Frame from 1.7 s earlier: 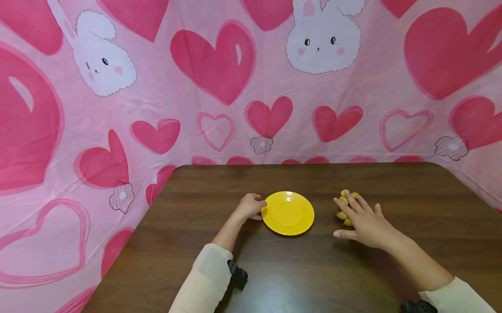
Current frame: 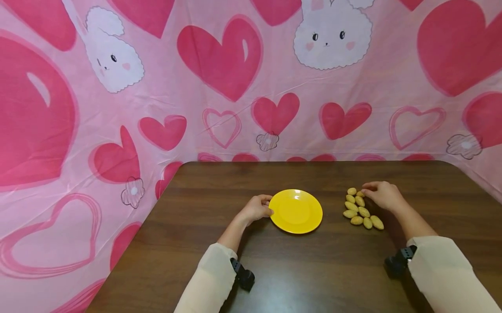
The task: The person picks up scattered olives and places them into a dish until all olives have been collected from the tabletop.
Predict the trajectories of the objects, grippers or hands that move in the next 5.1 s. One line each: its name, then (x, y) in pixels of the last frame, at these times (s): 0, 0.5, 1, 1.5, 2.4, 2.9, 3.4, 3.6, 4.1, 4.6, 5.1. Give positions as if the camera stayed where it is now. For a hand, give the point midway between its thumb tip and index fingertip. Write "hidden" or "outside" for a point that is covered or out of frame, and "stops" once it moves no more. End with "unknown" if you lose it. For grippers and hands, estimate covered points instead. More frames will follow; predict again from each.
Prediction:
yellow-green olive: (361, 194) (361, 194) (361, 194) (356, 189) (333, 187) (317, 189) (303, 191) (298, 192) (289, 197) stops
right hand: (364, 189) (364, 195) (366, 196) (362, 191) (338, 189) (322, 191) (307, 194) (301, 195) (293, 199) (292, 200) (297, 197)

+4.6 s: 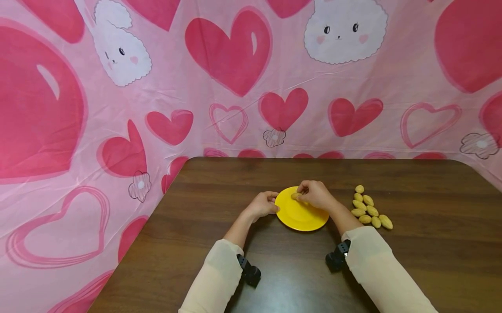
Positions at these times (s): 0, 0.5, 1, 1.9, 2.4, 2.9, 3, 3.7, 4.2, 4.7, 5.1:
yellow-green olive: (360, 189) (360, 189) (360, 189) (360, 189) (360, 189) (359, 189) (358, 189) (358, 185) (352, 182) (340, 182) (331, 182)
right hand: (299, 197) (305, 195) (321, 189) (357, 178) (363, 187) (361, 189) (361, 189) (360, 186) (355, 182) (343, 181) (333, 182)

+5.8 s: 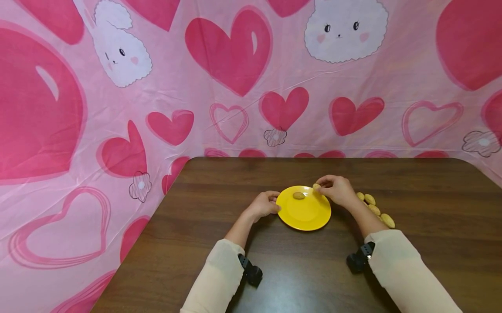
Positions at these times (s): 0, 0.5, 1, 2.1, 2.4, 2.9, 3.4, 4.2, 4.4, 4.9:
yellow-green olive: (317, 187) (310, 191) (309, 194) stops
right hand: (319, 188) (312, 193) (309, 195) (311, 196) (313, 195) (319, 192) (334, 189) (360, 189) (365, 190) (372, 194)

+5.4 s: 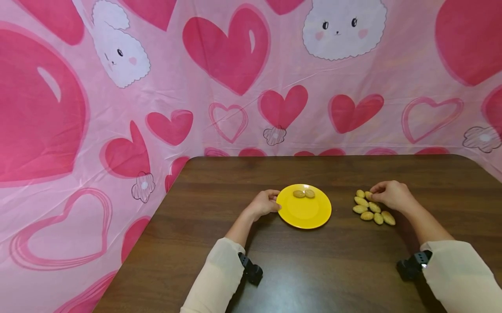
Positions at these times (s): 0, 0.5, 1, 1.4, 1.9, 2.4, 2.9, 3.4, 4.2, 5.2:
yellow-green olive: (369, 196) (370, 194) (368, 189) (362, 186) (352, 186) (338, 186) (325, 189) (310, 192) (293, 198) (292, 200)
right hand: (372, 197) (373, 196) (372, 190) (366, 188) (357, 188) (341, 187) (327, 190) (313, 193) (294, 198) (291, 201)

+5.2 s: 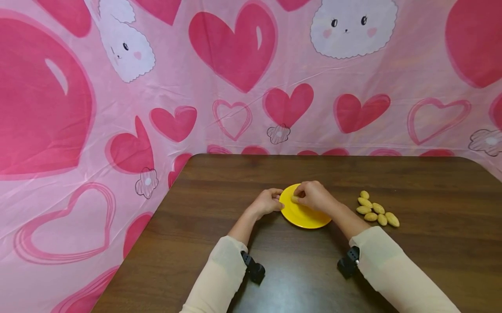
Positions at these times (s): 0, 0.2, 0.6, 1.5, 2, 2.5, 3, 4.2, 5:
right hand: (294, 200) (295, 201) (300, 200) (327, 191) (344, 185) (359, 184) (368, 186) (367, 195) (366, 194)

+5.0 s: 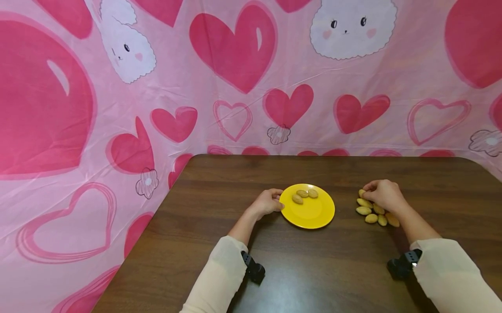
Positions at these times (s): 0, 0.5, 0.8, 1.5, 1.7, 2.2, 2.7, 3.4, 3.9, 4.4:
yellow-green olive: (362, 193) (361, 189) (357, 187) (339, 188) (334, 188) (323, 190) (311, 195) (299, 202) stops
right hand: (366, 195) (364, 190) (360, 188) (342, 188) (338, 188) (326, 191) (313, 197) (298, 203) stops

